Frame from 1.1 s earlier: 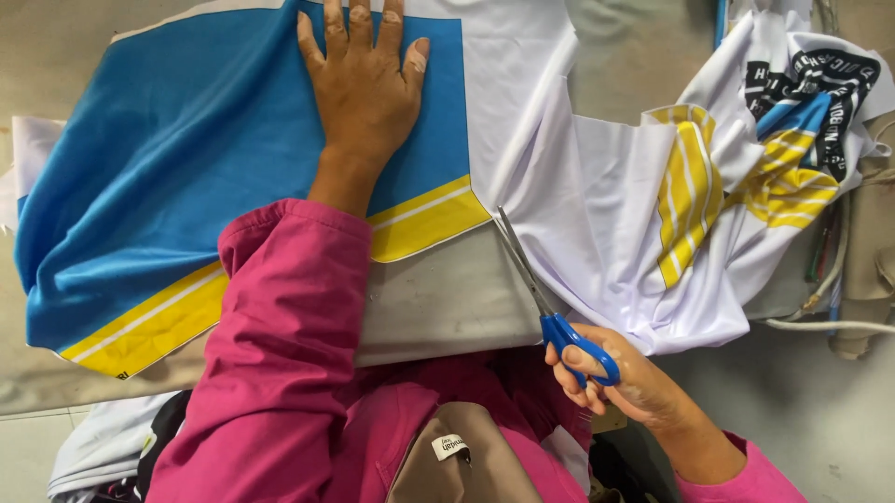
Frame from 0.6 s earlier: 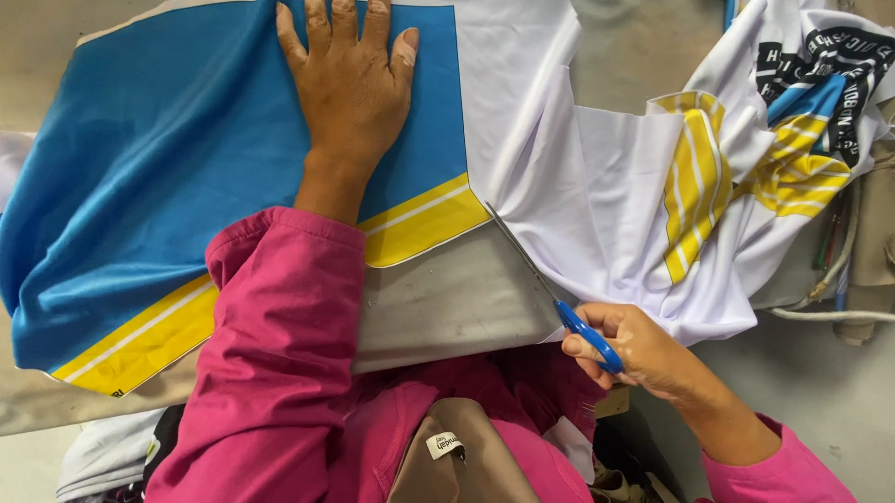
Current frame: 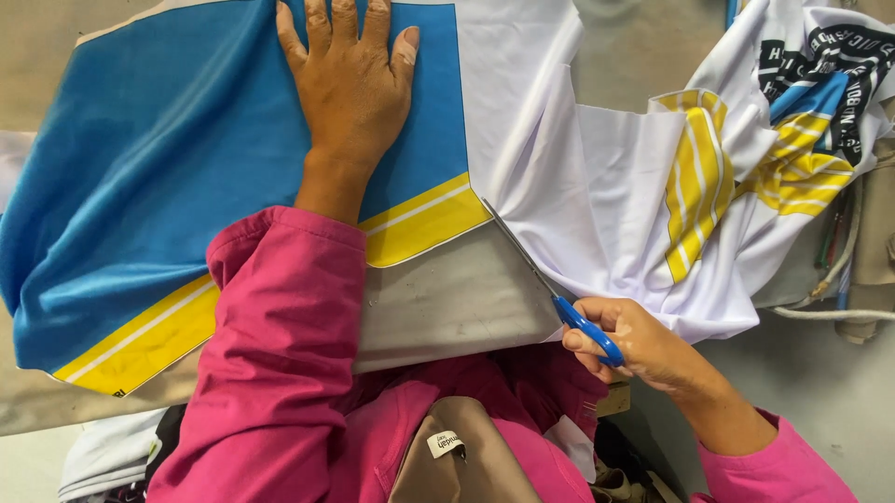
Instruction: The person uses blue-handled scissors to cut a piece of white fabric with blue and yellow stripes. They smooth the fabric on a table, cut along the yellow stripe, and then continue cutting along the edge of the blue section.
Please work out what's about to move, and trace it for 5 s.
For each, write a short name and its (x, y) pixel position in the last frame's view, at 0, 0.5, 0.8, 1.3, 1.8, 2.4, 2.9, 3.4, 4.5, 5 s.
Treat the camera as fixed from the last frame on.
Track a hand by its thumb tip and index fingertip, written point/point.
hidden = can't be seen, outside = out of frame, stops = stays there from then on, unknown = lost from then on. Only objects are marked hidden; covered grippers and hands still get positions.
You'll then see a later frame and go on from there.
blue-handled scissors: (555, 298) (551, 293) (564, 297) (561, 296) (548, 292) (538, 289) (529, 294) (512, 300) (488, 267) (482, 261)
right hand: (562, 338)/(580, 347) (560, 336)/(568, 344) (580, 340)/(575, 349) (570, 338)/(574, 348) (557, 335)/(557, 344) (541, 328)/(549, 338) (528, 335)/(544, 348) (521, 335)/(510, 353) (488, 299)/(473, 319) (476, 294)/(471, 315)

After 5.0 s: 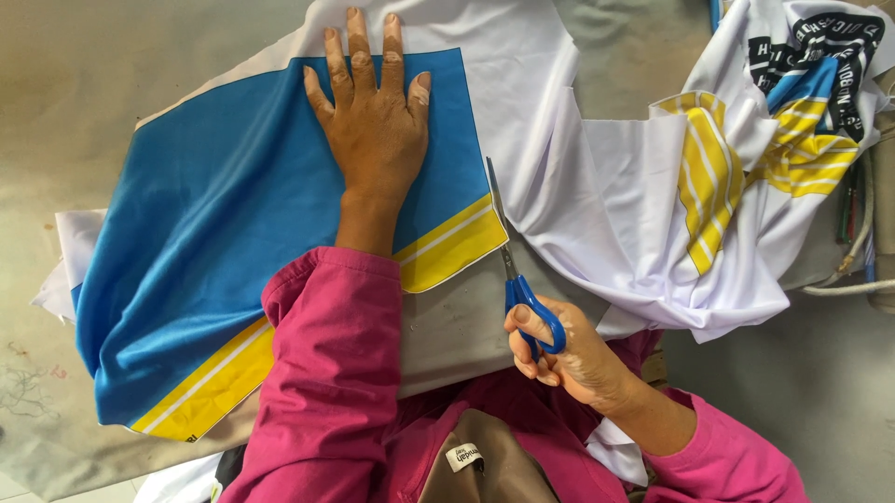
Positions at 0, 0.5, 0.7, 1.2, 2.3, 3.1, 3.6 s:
blue-handled scissors: (515, 277) (511, 280) (511, 281) (515, 278) (502, 253) (497, 224) (497, 227)
right hand: (514, 308)/(511, 329) (507, 316)/(511, 335) (507, 316)/(510, 335) (527, 309)/(511, 335) (500, 288)/(501, 308) (493, 257)/(493, 281) (493, 262)/(496, 284)

